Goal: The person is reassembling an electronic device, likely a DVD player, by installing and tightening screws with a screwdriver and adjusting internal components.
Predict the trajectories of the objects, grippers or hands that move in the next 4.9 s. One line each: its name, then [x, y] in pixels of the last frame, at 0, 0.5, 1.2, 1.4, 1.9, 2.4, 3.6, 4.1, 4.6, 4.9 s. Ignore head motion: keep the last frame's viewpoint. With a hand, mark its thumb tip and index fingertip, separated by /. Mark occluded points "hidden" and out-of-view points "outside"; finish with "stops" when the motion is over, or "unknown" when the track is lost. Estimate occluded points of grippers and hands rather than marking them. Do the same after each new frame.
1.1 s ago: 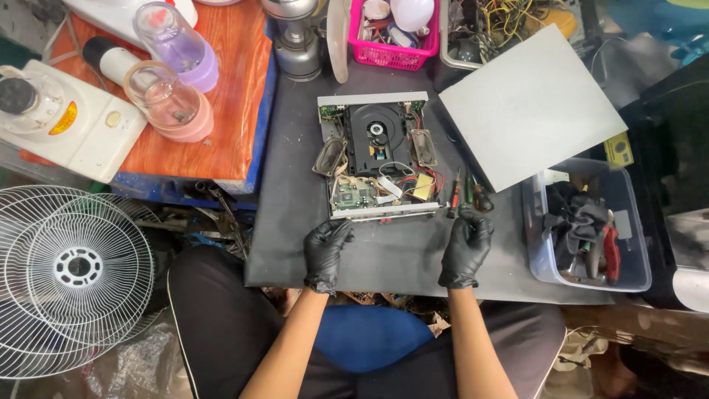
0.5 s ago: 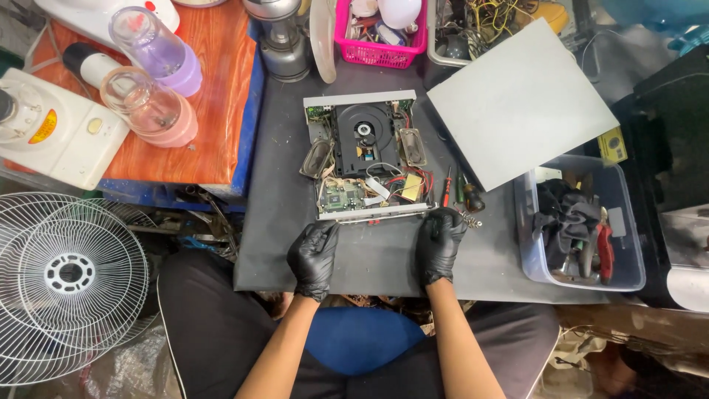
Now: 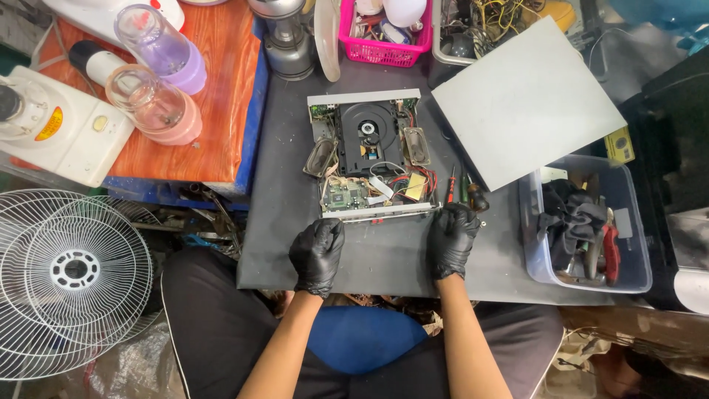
right hand: [445, 211]/[445, 210] [443, 213]/[447, 210] [442, 212]/[447, 209] [443, 212]/[445, 206] [366, 228]/[360, 223] [335, 220]/[342, 221] [350, 217]/[353, 218] [379, 218]/[380, 220] [377, 223]/[377, 224] [371, 222]/[372, 223]

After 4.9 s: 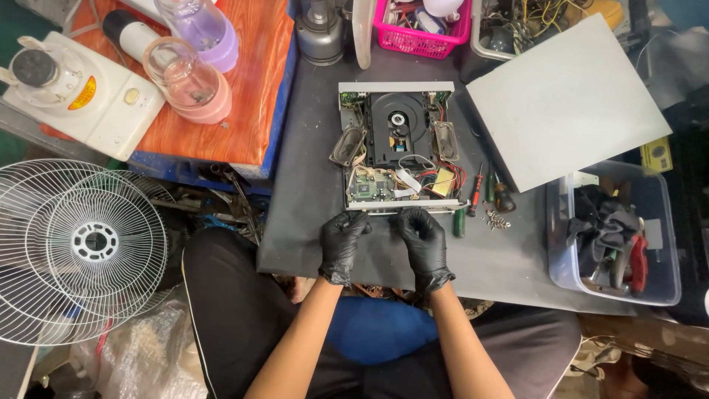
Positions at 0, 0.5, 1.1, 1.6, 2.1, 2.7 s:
left hand: [369, 213]/[368, 214] [373, 214]/[370, 214] [374, 218]/[372, 219] [370, 219]/[369, 221] [383, 226]/[376, 218] [386, 225]/[385, 210]
right hand: [396, 217]/[396, 218] [395, 219]/[398, 219] [397, 218]/[399, 219] [387, 230]/[391, 229] [396, 225]/[397, 227] [403, 233]/[400, 232]

